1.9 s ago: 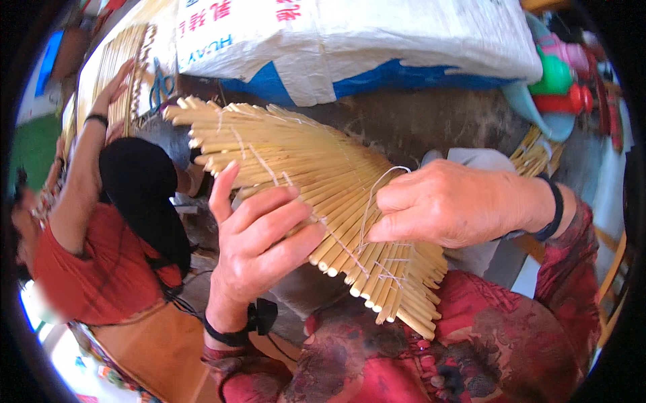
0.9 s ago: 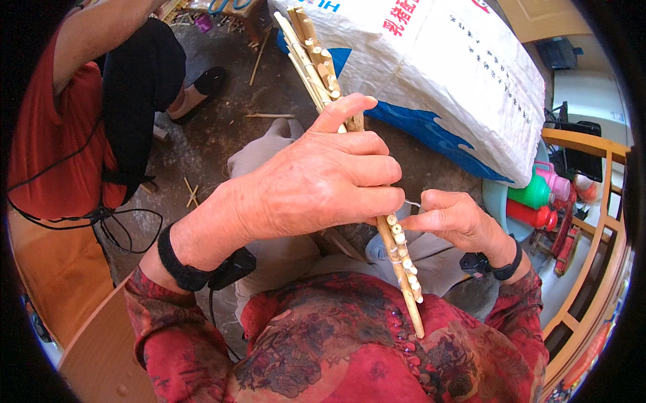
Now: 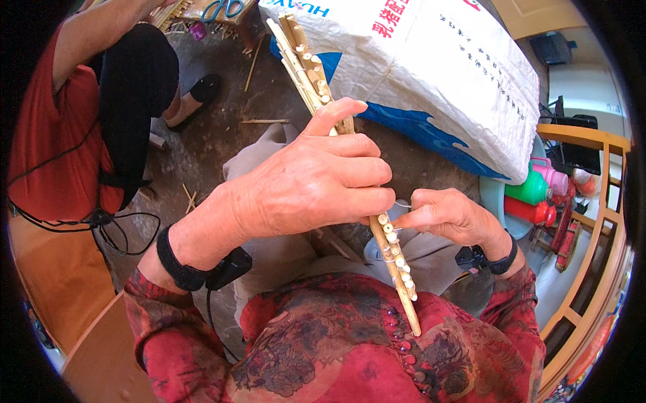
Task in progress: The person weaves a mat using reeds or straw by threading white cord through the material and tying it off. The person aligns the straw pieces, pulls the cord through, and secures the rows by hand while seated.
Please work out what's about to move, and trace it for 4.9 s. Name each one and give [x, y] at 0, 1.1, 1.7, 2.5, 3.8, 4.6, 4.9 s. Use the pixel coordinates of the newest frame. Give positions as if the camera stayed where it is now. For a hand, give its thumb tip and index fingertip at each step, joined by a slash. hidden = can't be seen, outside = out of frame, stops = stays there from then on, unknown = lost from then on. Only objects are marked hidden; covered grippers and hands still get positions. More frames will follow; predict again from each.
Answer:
stitched straw mat: [351, 169] [371, 176] [373, 177] [353, 167] [368, 191] stops
white cord with needle: [403, 205] [393, 208] [394, 210] [407, 202] [436, 217] hidden hidden
left hand: [359, 216]/[374, 200] [329, 208]/[354, 203] [333, 209]/[354, 207] [360, 210]/[377, 197] [395, 189]/[409, 179] unknown
right hand: [417, 231]/[394, 226] [401, 238]/[380, 233] [402, 244]/[379, 239] [419, 231]/[398, 226] [435, 216]/[425, 205] [428, 220]/[417, 206] [424, 221]/[417, 211]

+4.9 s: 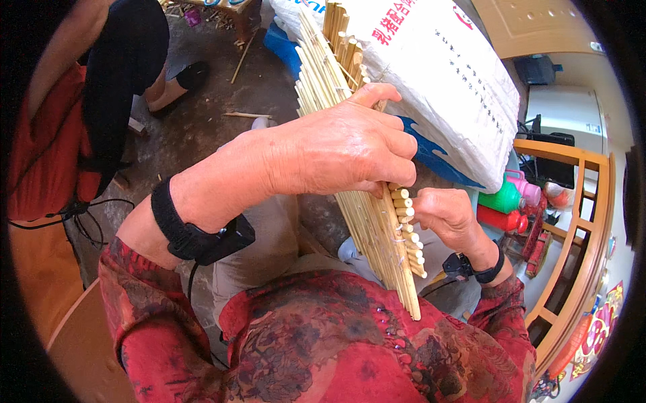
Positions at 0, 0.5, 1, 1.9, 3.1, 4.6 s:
stitched straw mat: [361, 186] [384, 174] [393, 172] [395, 161] [387, 157] [386, 162]
left hand: [385, 192]/[401, 183] [422, 166]/[448, 161] [435, 162]/[455, 159] [403, 181]/[424, 171] [395, 186]/[414, 172] [398, 187]/[417, 172]
right hand: [413, 220]/[407, 210] [440, 192]/[435, 194] [450, 193]/[444, 189] [428, 215]/[418, 203] [424, 214]/[410, 202] [422, 216]/[411, 202]

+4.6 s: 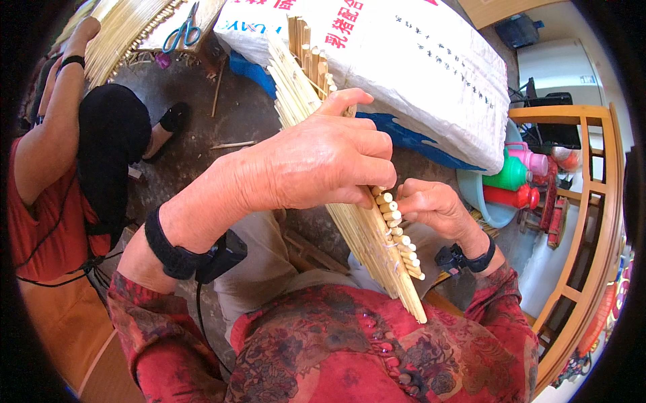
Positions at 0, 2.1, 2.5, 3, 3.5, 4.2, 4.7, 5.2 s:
stitched straw mat: [343, 179] [338, 178] [338, 181] [362, 180] [360, 179] [335, 181] [319, 189] [318, 187]
white cord with needle: hidden [383, 189] hidden hidden hidden hidden [374, 188] [368, 188]
left hand: [363, 202]/[377, 184] [352, 200]/[369, 180] [354, 199]/[370, 179] [391, 166]/[426, 145] [395, 169]/[425, 162] [301, 243]/[331, 241] [291, 255]/[310, 252] [295, 251]/[299, 248]
right hand: [403, 222]/[387, 211] [390, 214]/[383, 208] [387, 213]/[384, 208] [415, 187]/[414, 182] [418, 192]/[421, 182] [363, 246]/[362, 241] [370, 245]/[352, 238] [364, 249]/[349, 239]

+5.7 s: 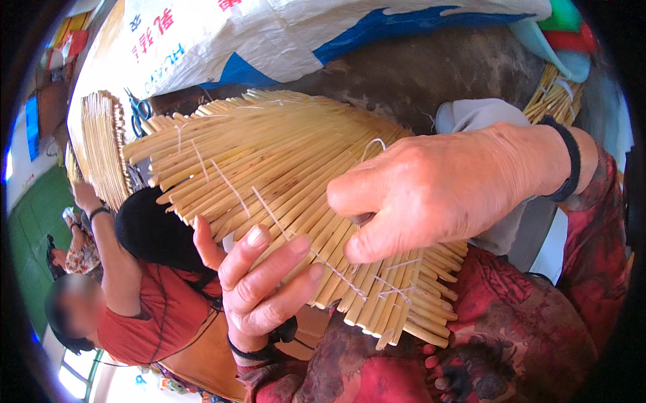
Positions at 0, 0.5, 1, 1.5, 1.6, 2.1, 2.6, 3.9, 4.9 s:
stitched straw mat: [298, 191] [287, 195] [279, 218] [294, 216] [294, 216] [300, 214] [298, 214] [344, 161] [343, 152]
white cord with needle: [371, 144] [340, 189] [362, 181] [387, 171] [387, 169] [401, 159] [385, 146] hidden hidden
left hand: [307, 277]/[317, 276] [308, 251]/[320, 241] [312, 236]/[334, 225] [318, 223]/[324, 203] [320, 224]/[321, 205] [321, 210]/[329, 197] [320, 213]/[328, 198] [349, 115]/[382, 58] [377, 111]/[373, 58]
right hand: [385, 252]/[365, 245] [395, 224]/[358, 243] [410, 196]/[383, 198] [417, 190]/[386, 206] [423, 183]/[388, 202] [447, 173]/[398, 194] [446, 179]/[397, 201] [462, 120]/[457, 106] [466, 105]/[437, 80]

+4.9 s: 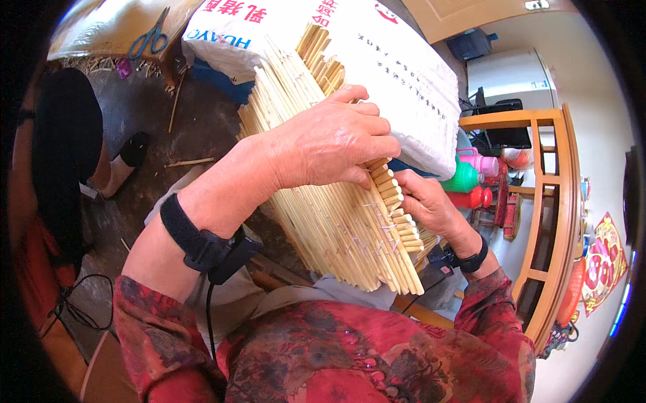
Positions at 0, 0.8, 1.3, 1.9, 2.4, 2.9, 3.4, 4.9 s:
stitched straw mat: [328, 191] [385, 208] [372, 210] [372, 195] [370, 192] [367, 180] [362, 187] [352, 195]
white cord with needle: hidden [411, 222] [384, 215] [373, 262] [390, 213] [419, 209] [430, 232] [406, 181]
left hand: [361, 179]/[386, 155] [393, 207]/[400, 187] [384, 213]/[391, 199] [380, 196]/[384, 181] [372, 186]/[385, 169] [369, 174]/[375, 153] [373, 167]/[375, 148] [348, 168]/[350, 148]
right hand: [393, 199]/[384, 183] [433, 244]/[432, 238] [389, 218]/[377, 218] [386, 323]/[387, 323] [377, 235]/[380, 216] [398, 245]/[388, 249] [428, 265]/[418, 269] [403, 199]/[398, 188]

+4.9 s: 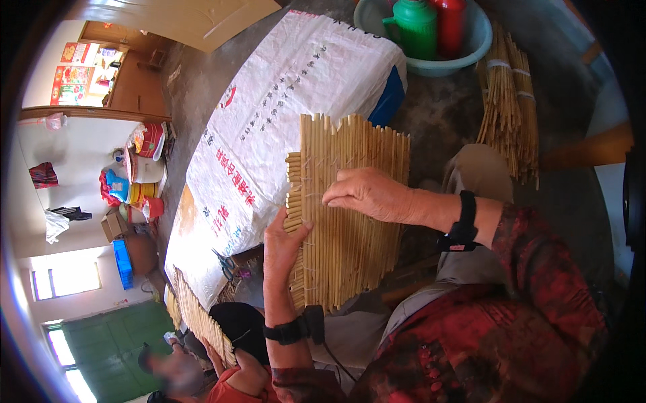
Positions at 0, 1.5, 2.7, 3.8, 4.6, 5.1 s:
stitched straw mat: [345, 217] [337, 212] [381, 236] [400, 227] [397, 224] [391, 222]
white cord with needle: [318, 196] [307, 196] [398, 214] [423, 219] [417, 215] [410, 215]
left hand: [309, 223]/[302, 209] [308, 224]/[302, 213] [386, 247]/[367, 219] [405, 240]/[394, 218] [396, 237]/[389, 222] [392, 240]/[383, 220]
right hand: [332, 208]/[326, 202] [319, 200]/[310, 194] [407, 222]/[402, 212] [441, 231]/[436, 224] [432, 230]/[431, 221] [424, 228]/[423, 220]

